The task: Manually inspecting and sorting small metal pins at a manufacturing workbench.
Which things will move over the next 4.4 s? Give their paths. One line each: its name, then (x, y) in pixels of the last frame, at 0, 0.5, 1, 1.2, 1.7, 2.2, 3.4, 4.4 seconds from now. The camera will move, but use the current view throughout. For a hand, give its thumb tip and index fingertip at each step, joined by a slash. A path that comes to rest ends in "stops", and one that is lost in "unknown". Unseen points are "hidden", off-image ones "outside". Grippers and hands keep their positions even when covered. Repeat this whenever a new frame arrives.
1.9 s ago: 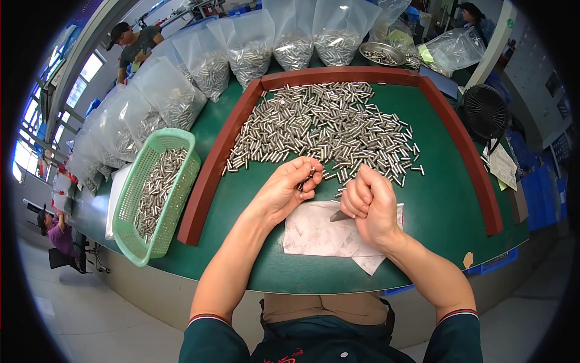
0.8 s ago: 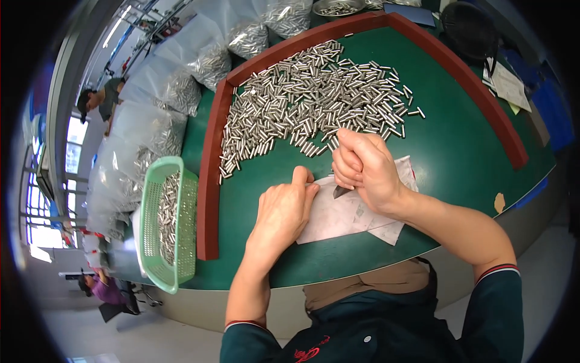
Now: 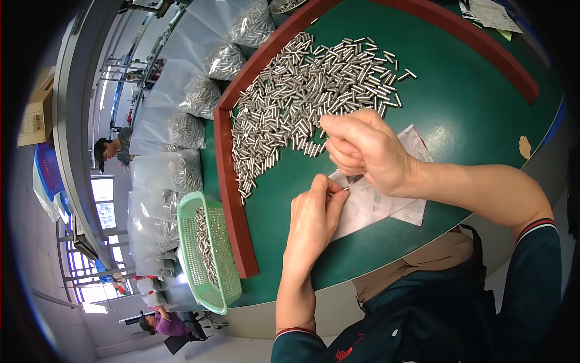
pointed metal scraper blade: (353, 179) (358, 184) (356, 184) hidden hidden hidden (345, 192) (344, 188)
small metal pin: (344, 190) (347, 188) (346, 188) (346, 188) (329, 184) (307, 180) hidden hidden
left hand: (343, 193)/(332, 193) (343, 192)/(333, 194) (343, 192)/(333, 193) (343, 192)/(333, 194) (341, 192)/(332, 195) (296, 173)/(309, 182) (327, 148)/(321, 146) (312, 184)/(304, 181)
right hand: (324, 117)/(363, 151) (329, 128)/(365, 160) (331, 142)/(353, 166) (331, 134)/(365, 165) (330, 158)/(352, 189) (332, 139)/(358, 174) (329, 239)/(356, 237) (331, 238)/(361, 236)

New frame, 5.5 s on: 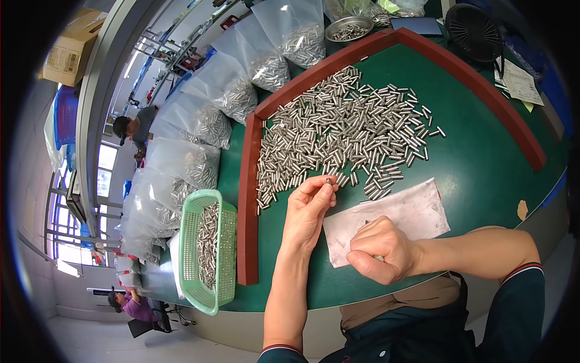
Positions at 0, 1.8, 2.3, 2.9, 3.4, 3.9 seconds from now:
small metal pin: (328, 181) (365, 217) (365, 217) (364, 218) (365, 217) (338, 192)
left hand: (328, 186)/(330, 180) (357, 222)/(352, 220) unknown

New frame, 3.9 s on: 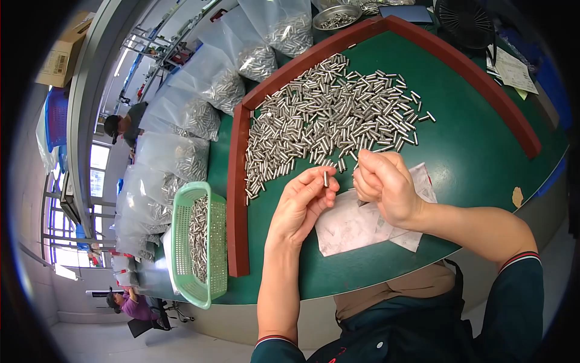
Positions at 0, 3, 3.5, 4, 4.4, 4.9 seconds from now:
pointed metal scraper blade: (362, 203) (363, 202) (369, 192) stops
small metal pin: hidden (322, 169) (352, 188) (333, 173) (320, 170) (310, 168)
left hand: (319, 178)/(330, 172) (313, 165)/(326, 164) (343, 194)/(338, 189) (331, 175)/(332, 175) (310, 169)/(314, 165) (298, 165)/(307, 170)
right hand: (361, 154)/(383, 184) (359, 146)/(381, 178) (365, 135)/(385, 172) stops

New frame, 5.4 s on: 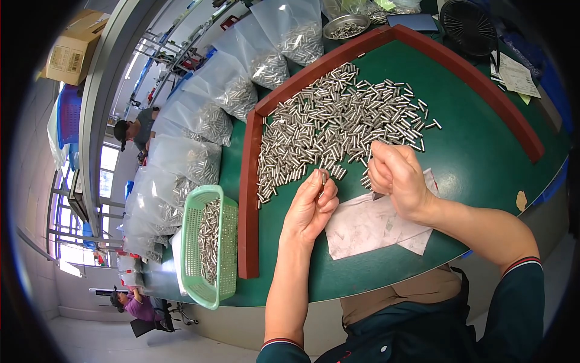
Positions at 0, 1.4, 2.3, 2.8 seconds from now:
small metal pin: (324, 178) (363, 208) stops
left hand: (312, 169)/(324, 177) (355, 212)/(349, 211) (356, 211)/(350, 212) (353, 208)/(347, 210)
right hand: (373, 143)/(394, 175) (374, 152)/(394, 187) (366, 161)/(381, 193) (366, 154)/(384, 185)

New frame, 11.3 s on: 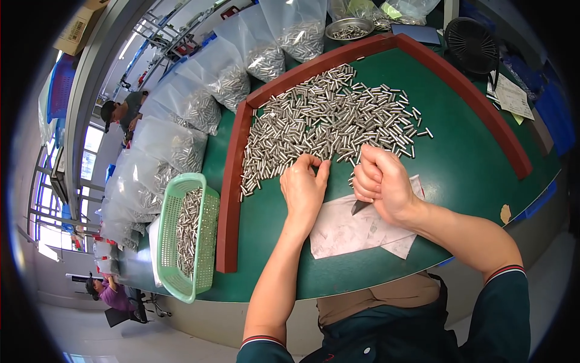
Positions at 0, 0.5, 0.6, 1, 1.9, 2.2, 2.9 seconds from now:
small metal pin: hidden (322, 166) (321, 169) (322, 173) (346, 212) stops
left hand: (326, 163)/(314, 168) (313, 170)/(314, 168) (314, 170)/(318, 165) (314, 171)/(324, 167) (343, 216)/(332, 213) stops

